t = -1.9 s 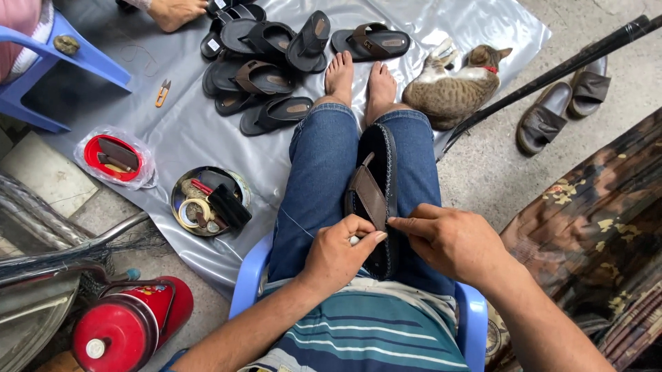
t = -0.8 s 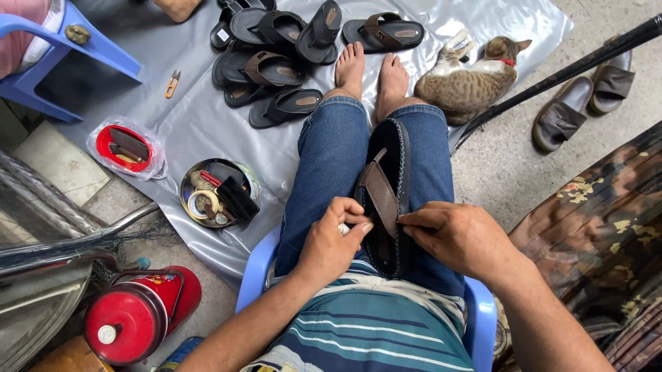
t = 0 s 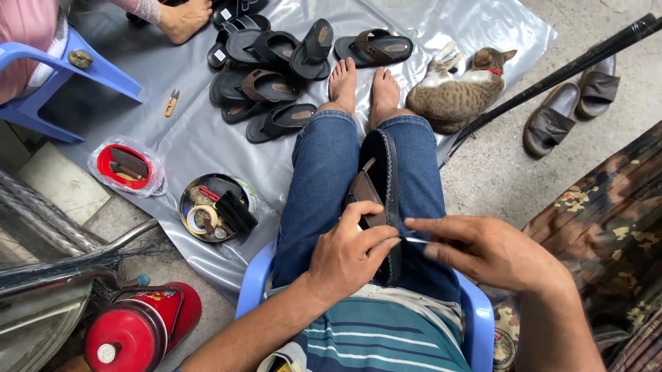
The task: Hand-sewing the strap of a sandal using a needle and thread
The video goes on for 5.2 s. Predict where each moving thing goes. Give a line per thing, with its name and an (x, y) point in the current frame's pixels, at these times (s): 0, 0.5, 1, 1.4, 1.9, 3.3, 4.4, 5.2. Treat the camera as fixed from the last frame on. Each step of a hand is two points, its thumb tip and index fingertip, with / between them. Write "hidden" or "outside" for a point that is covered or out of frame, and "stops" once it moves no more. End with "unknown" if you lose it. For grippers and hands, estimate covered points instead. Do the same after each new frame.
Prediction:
wooden-handled sewing awl: (422, 241) (416, 235) (572, 208) (416, 231) (429, 233) hidden hidden hidden
small spool of white thread: (350, 236) (359, 236) (347, 241) (325, 235) hidden hidden (367, 231) (348, 232)
left hand: (394, 242)/(393, 229) (386, 253)/(389, 249) (372, 254)/(366, 231) (349, 261)/(359, 261) (371, 241)/(373, 230) (398, 237)/(397, 208) (396, 231)/(394, 202) (363, 235)/(368, 229)
right hand: (432, 254)/(405, 216) (405, 239)/(412, 234) (548, 191)/(538, 177) (393, 228)/(391, 221) (402, 228)/(399, 226) (425, 238)/(409, 227) (401, 225)/(404, 218) (404, 230)/(397, 223)

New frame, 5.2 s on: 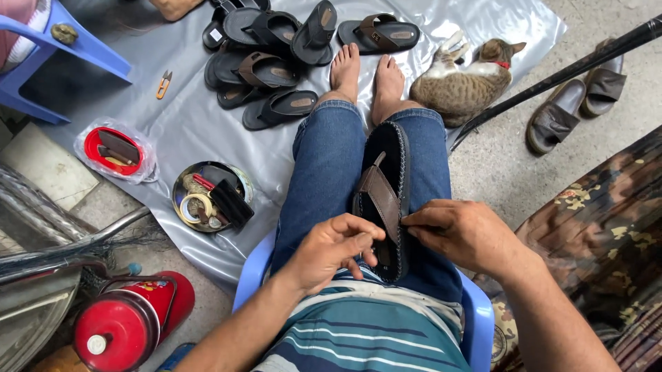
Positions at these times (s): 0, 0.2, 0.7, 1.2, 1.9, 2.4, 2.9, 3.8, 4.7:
wooden-handled sewing awl: hidden hidden hidden hidden (458, 237) (423, 237) (611, 209) (439, 226) (442, 220)
small spool of white thread: (351, 231) (346, 231) hidden hidden hidden (365, 228) (360, 229) (323, 246) (261, 221)
left hand: (369, 236)/(374, 231) (370, 231)/(363, 216) (366, 234)/(393, 210) (417, 250)/(413, 219) (412, 230)/(412, 228) (403, 251)/(402, 248) (394, 253)/(390, 243) (298, 238)/(312, 244) (271, 228)/(274, 243)
right hand: (412, 233)/(404, 225) (410, 234)/(403, 224) (459, 237)/(428, 211) (454, 248)/(423, 221) (450, 250)/(429, 203) (414, 242)/(417, 235) (642, 168)/(638, 175) (411, 226)/(411, 234) (438, 231)/(422, 206)

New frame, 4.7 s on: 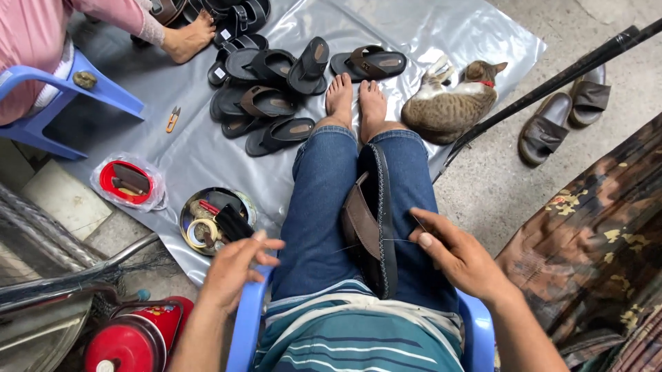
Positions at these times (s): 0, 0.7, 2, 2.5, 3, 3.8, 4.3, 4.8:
wooden-handled sewing awl: (424, 228) hidden hidden hidden (413, 251) (419, 242) (421, 236) (415, 233)
small spool of white thread: (259, 237) (346, 258) (342, 251) hidden hidden hidden (336, 266) (310, 256)
left hand: (267, 243)/(271, 257) (373, 252)/(367, 256) (365, 246)/(353, 244) (380, 259)/(369, 231) (377, 236)/(380, 233) (378, 258)/(381, 251) (361, 264)/(356, 251) (267, 263)/(297, 285)
right hand: (420, 238)/(406, 217) (410, 249)/(383, 233) (395, 243)/(385, 234) (443, 249)/(410, 223) (395, 266)/(385, 218) (403, 247)/(413, 251) (420, 240)/(409, 218) (391, 232)/(385, 226)

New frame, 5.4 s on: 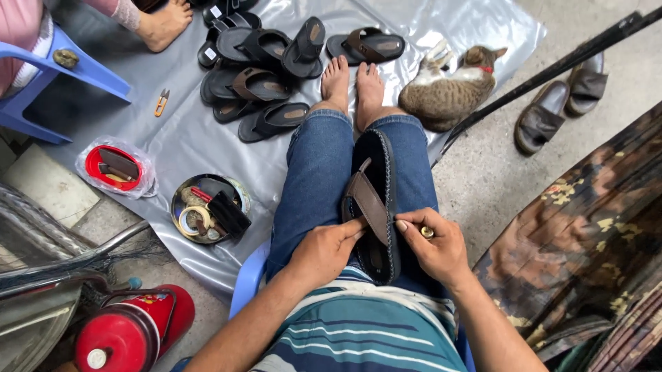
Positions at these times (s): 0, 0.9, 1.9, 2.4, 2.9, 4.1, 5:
black flip-flop with brown strap: (372, 206) (370, 205) (379, 195) (373, 190) (369, 199) stops
wooden-handled sewing awl: (426, 230) (394, 221) hidden hidden hidden hidden (397, 228)
small spool of white thread: (329, 241) (346, 237) (355, 227) (360, 222) hidden hidden (351, 233)
left hand: (358, 234)/(368, 221) (370, 245)/(360, 208) (398, 230)/(395, 203) (390, 229)/(383, 201) (351, 242)/(354, 236) (347, 239)/(371, 212) (380, 241)/(384, 236)
right hand: (401, 224)/(399, 217) (412, 228)/(391, 217) (414, 217)/(401, 210) (396, 216)/(395, 211) (399, 228)/(390, 215) (446, 230)/(421, 201) (398, 230)/(400, 226)

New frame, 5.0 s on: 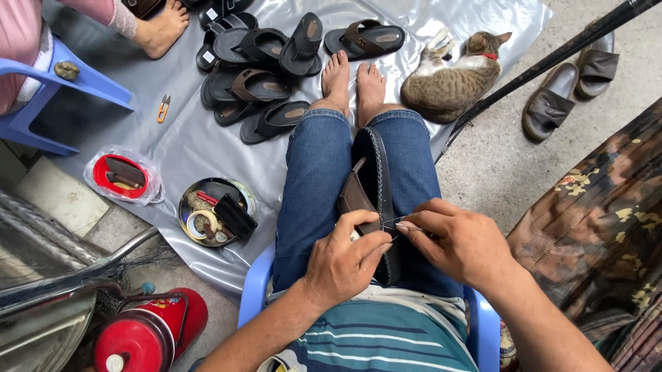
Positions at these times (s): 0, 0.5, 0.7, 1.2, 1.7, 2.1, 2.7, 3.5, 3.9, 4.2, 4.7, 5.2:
wooden-handled sewing awl: (401, 227) (516, 223) (638, 194) (430, 224) (429, 226) (431, 224) hidden hidden hidden hidden hidden (426, 225)
small spool of white thread: (355, 235) (345, 233) (337, 239) (335, 243) (333, 247) (327, 237) (318, 224) (339, 237) (350, 244) (332, 235) (334, 244) (336, 240)
left hand: (385, 242)/(388, 237) (379, 245)/(378, 239) (362, 249)/(354, 226) (352, 258)/(362, 264) (355, 239)/(361, 225) (355, 242)/(364, 242) (368, 247)/(361, 223) (364, 244)/(367, 238) (347, 247)/(353, 248) (355, 230)/(342, 223) (370, 241)/(356, 217) (389, 237)/(391, 230)
right hand: (403, 230)/(405, 226) (519, 172)/(533, 186) (611, 169)/(603, 151) (404, 225)/(401, 222) (401, 227)/(397, 224) (401, 227)/(400, 223) (408, 233)/(392, 223) (395, 232)/(393, 226) (398, 230)/(393, 223) (395, 231)/(390, 223) (457, 229)/(425, 204) (409, 241)/(398, 212)

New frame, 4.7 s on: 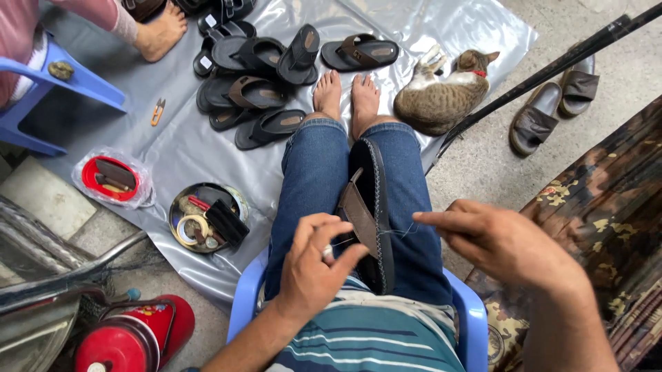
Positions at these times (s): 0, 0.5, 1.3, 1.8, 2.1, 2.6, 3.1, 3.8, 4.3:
black flip-flop with brown strap: (366, 215) (369, 207) (365, 215) (365, 217) (365, 216) (367, 217) (367, 215) (383, 213) (377, 220)
wooden-handled sewing awl: hidden (417, 234) (554, 217) (412, 222) (413, 222) (418, 225) (408, 250) (419, 278) (415, 289)
small spool of white thread: (328, 252) (330, 249) (334, 244) (305, 246) (285, 247) (304, 253) (319, 257) (347, 249) (337, 266)
left hand: (363, 250)/(350, 227) (381, 246)/(383, 239) (360, 262)/(364, 253) (330, 249)/(343, 252) (268, 235)/(285, 238) (358, 236)/(365, 234) (336, 254)/(345, 230) (376, 266)/(358, 206) (368, 278)/(348, 220)
right hand: (445, 238)/(415, 215) (401, 250)/(390, 222) (575, 170)/(586, 191) (393, 227)/(392, 227) (390, 223)/(391, 224) (394, 219)/(394, 219) (378, 273)/(394, 212) (415, 258)/(399, 252) (417, 262)/(393, 251)

